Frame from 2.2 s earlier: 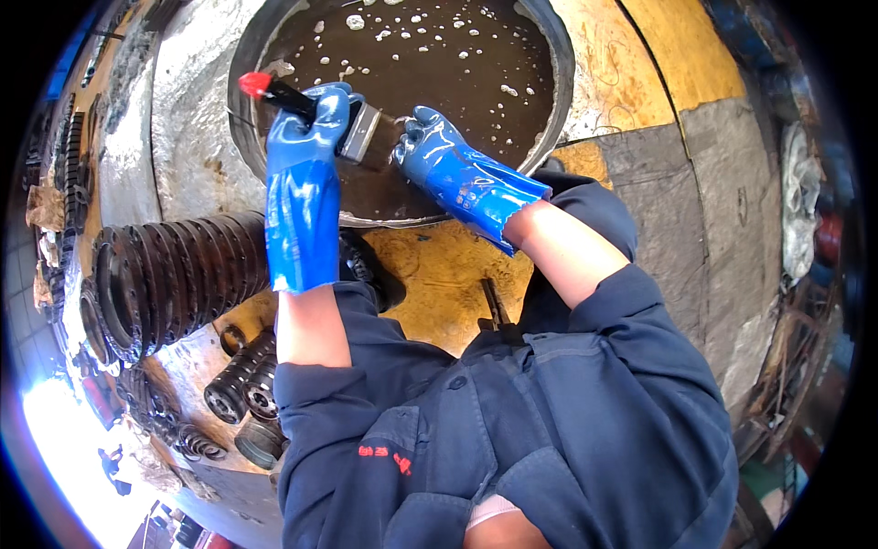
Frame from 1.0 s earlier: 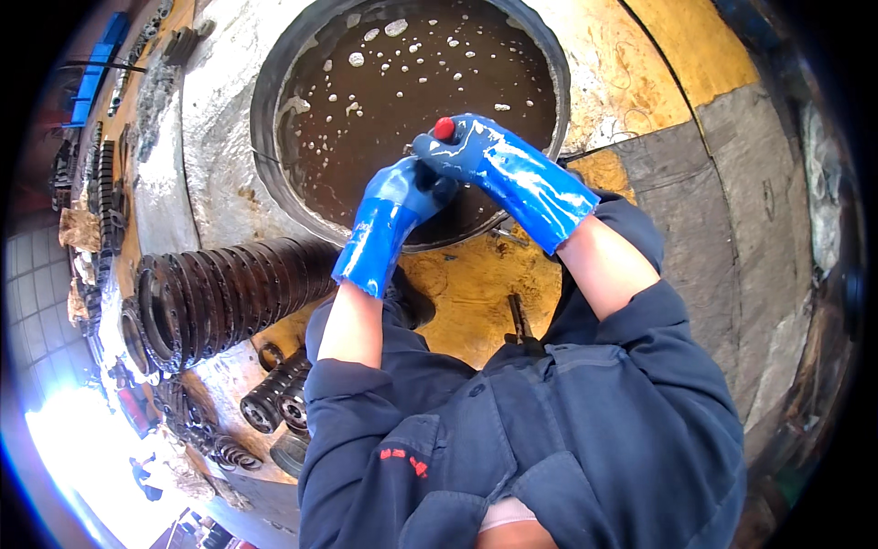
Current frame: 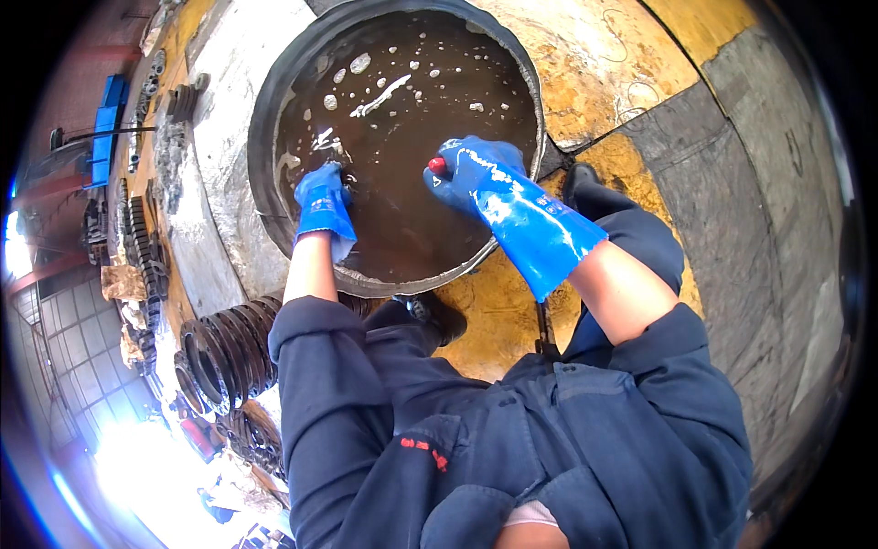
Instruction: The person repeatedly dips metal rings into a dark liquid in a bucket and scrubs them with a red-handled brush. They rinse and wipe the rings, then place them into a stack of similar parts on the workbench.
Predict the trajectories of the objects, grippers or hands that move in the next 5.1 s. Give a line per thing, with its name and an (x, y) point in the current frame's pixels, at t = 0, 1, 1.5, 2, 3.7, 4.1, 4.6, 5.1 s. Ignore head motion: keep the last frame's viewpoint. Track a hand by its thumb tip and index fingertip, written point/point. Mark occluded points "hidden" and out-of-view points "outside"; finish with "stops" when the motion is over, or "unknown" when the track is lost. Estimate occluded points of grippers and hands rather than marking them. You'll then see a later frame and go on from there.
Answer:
paintbrush with red-tipped black handle: (444, 174) (439, 185) (438, 185) (436, 195) (372, 163) (381, 139) (391, 143) (371, 264)
dark metal flanged ring with bolt holes: hidden hidden (338, 158) (331, 153) (361, 233) (358, 226) (374, 223) (355, 227)
left hand: (346, 182)/(335, 176) (331, 178)/(332, 182) (328, 159)/(326, 161) (326, 167)/(321, 168) (350, 248)/(353, 225) (354, 250)/(346, 224) (331, 227)/(338, 210) (319, 248)/(307, 226)
right hand: (432, 176)/(453, 174) (428, 187)/(447, 182) (430, 188)/(446, 185) (432, 196)/(442, 189) (353, 180)/(368, 187) (365, 141)/(374, 144) (381, 170)/(387, 173) (363, 271)/(356, 260)

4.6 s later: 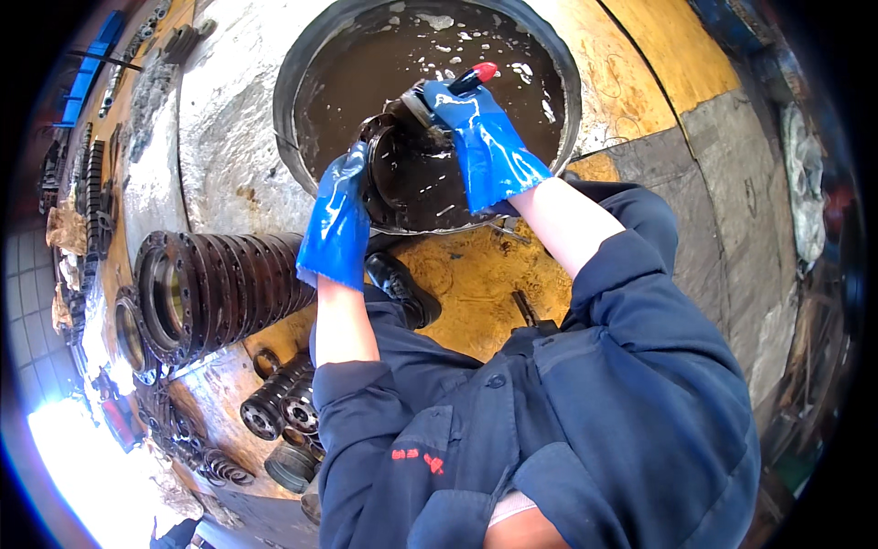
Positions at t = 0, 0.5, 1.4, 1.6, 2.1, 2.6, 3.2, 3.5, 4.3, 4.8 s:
paintbrush with red-tipped black handle: (442, 96) (395, 207) (406, 155) (413, 158) (416, 159) (413, 155) (403, 162) (401, 161) (375, 179) (433, 97)
dark metal flanged ring with bolt holes: (402, 169) (383, 167) (387, 167) (392, 166) (393, 166) (392, 167) (389, 168) (386, 169) (384, 168) (398, 167)
left hand: (362, 159)/(361, 152) (341, 179)/(327, 159) (339, 173)/(338, 148) (348, 168)/(346, 148) (350, 165)/(351, 147) (345, 185)/(347, 144) (346, 153)/(351, 147) (351, 168)/(346, 148) (334, 150)/(341, 143) (335, 158)/(340, 151)
right hand: (427, 117)/(425, 124) (385, 212)/(377, 200) (401, 166)/(387, 153) (404, 159)/(406, 151) (406, 153)/(395, 160) (405, 145)/(399, 149) (393, 174)/(383, 155) (395, 175)/(372, 158) (364, 186)/(361, 172) (420, 92)/(427, 103)

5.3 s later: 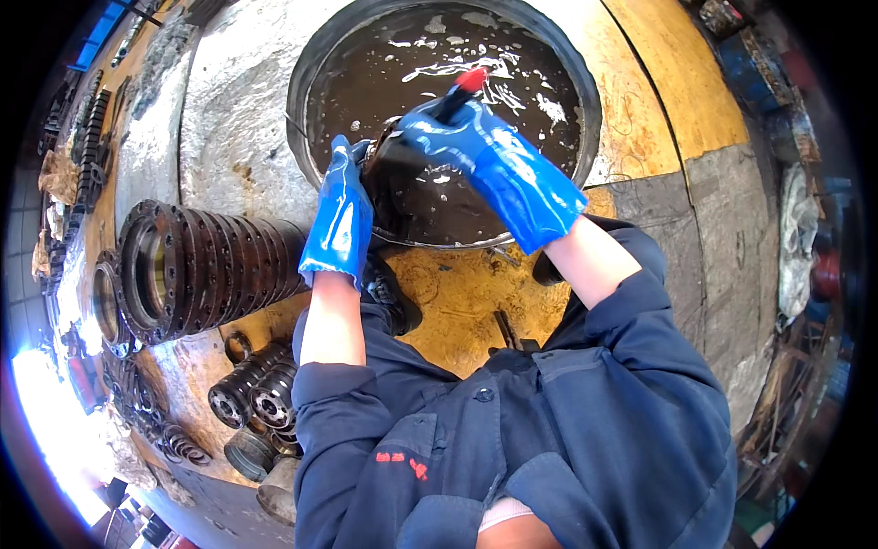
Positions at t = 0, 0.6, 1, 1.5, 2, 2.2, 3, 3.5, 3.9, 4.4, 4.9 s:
paintbrush with red-tipped black handle: (425, 128) (461, 110) (454, 142) (426, 149) (426, 187) (386, 206) (459, 122) (390, 169) (457, 111) (409, 144) (455, 122)
right hand: (421, 140)/(422, 147) (447, 95)/(450, 111) (451, 122)/(449, 145) (403, 139)/(393, 149) (407, 189)/(406, 189) (380, 212)/(380, 202) (439, 110)/(442, 117) (379, 176)/(369, 166) (441, 107)/(445, 114) (394, 149)/(386, 149) (444, 119)/(447, 125)

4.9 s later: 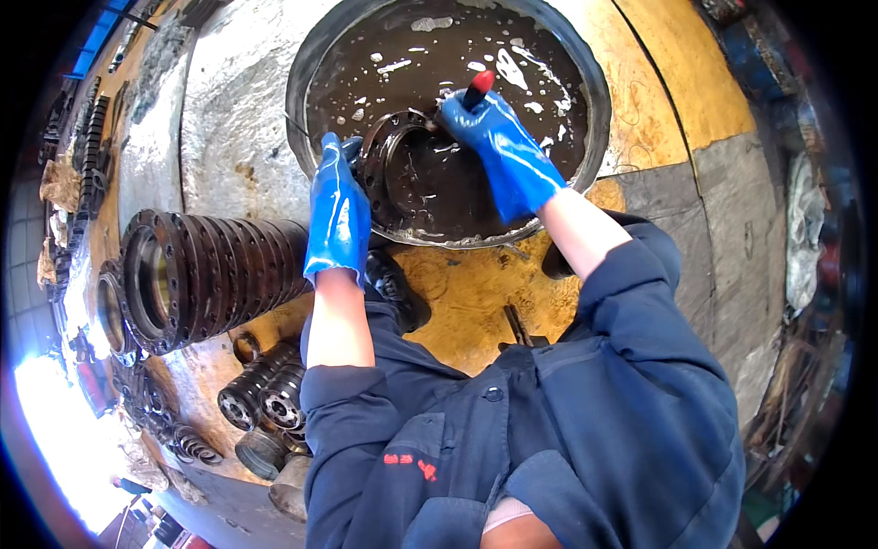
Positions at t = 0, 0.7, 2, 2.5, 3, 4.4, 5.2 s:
paintbrush with red-tipped black handle: (458, 115) (427, 166) (412, 177) (431, 169) (436, 144) (409, 100) (397, 150)
dark metal flanged ring with bolt holes: hidden (401, 166) (397, 170) (400, 172) (422, 170) (398, 171) (398, 171)
right hand: (447, 113)/(450, 119) (418, 171)/(421, 165) (406, 177)/(392, 155) (416, 171)/(422, 172) (419, 116)/(406, 117) (399, 98)/(407, 115) (393, 152)/(398, 158)

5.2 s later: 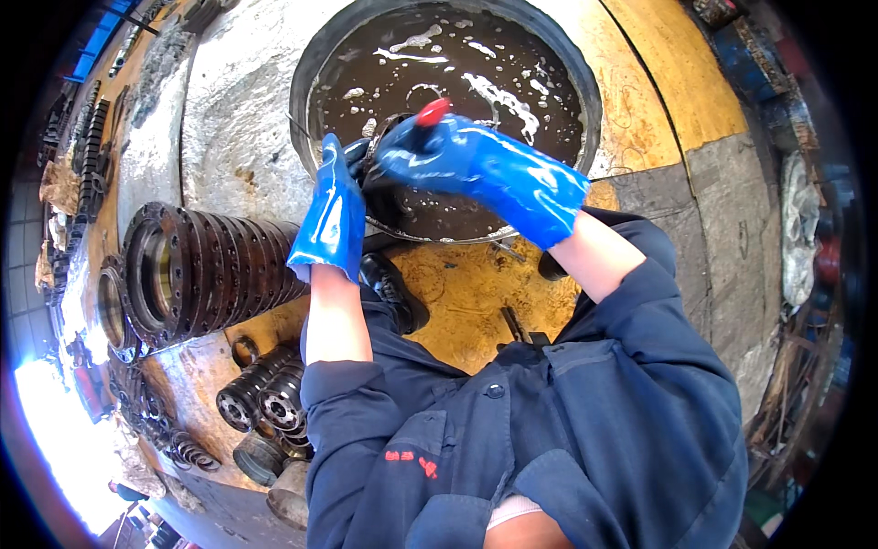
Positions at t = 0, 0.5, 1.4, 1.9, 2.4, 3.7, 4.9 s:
paintbrush with red-tipped black handle: (401, 148) (448, 98) (440, 161) (439, 148) (427, 180) (493, 131) (446, 158)
dark metal flanged ring with bolt holes: (401, 170) (407, 167) (404, 168) (401, 170) (400, 169) (395, 160) (420, 177)
left hand: (343, 144)/(354, 151) (347, 147)/(357, 153) (357, 137)/(364, 144) (358, 141)/(363, 148) (358, 142)/(360, 149) (394, 157)/(359, 143) (396, 174)/(408, 155)
right hand: (396, 149)/(401, 156) (441, 104)/(447, 113) (428, 166)/(434, 163) (441, 131)/(434, 138) (420, 189)/(410, 175) (482, 122)/(492, 137) (443, 158)/(445, 159)

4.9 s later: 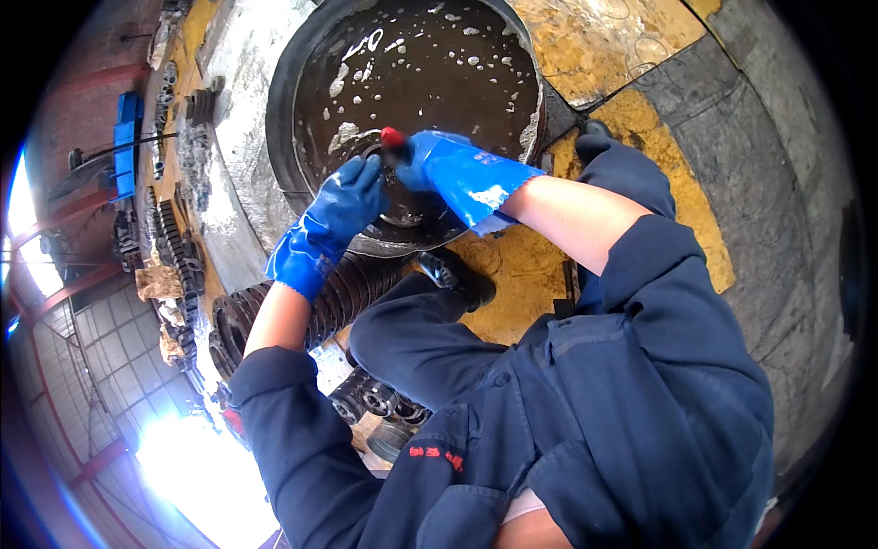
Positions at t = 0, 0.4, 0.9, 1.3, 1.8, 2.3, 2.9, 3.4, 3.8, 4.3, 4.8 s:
paintbrush with red-tipped black handle: (407, 165) (403, 177) (375, 204) (360, 127) (388, 127) (424, 222) (383, 167) (397, 187) (393, 150) (398, 189) (385, 203)
dark metal flanged ring with bolt holes: (398, 189) (387, 187) (388, 192) (373, 194) (373, 195) (367, 199) (366, 195) (366, 198) stops
left hand: (376, 197)/(376, 177) (354, 194)/(337, 176) (320, 201)/(349, 186) (324, 208)/(358, 187) (311, 199)/(342, 180) (309, 201)/(338, 184) (312, 193)/(340, 178) (314, 194)/(341, 180) (314, 208)/(340, 194) (315, 195)/(340, 182) (313, 197)/(338, 183)
right hand: (400, 169)/(412, 162) (403, 188)/(412, 179) (364, 214)/(360, 208) (340, 129)/(359, 125) (378, 128)/(384, 136) (423, 224)/(412, 220) (386, 168)/(379, 161) (389, 190)/(394, 200) (411, 138)/(408, 134) (399, 199)/(409, 195) (379, 222)/(360, 209)

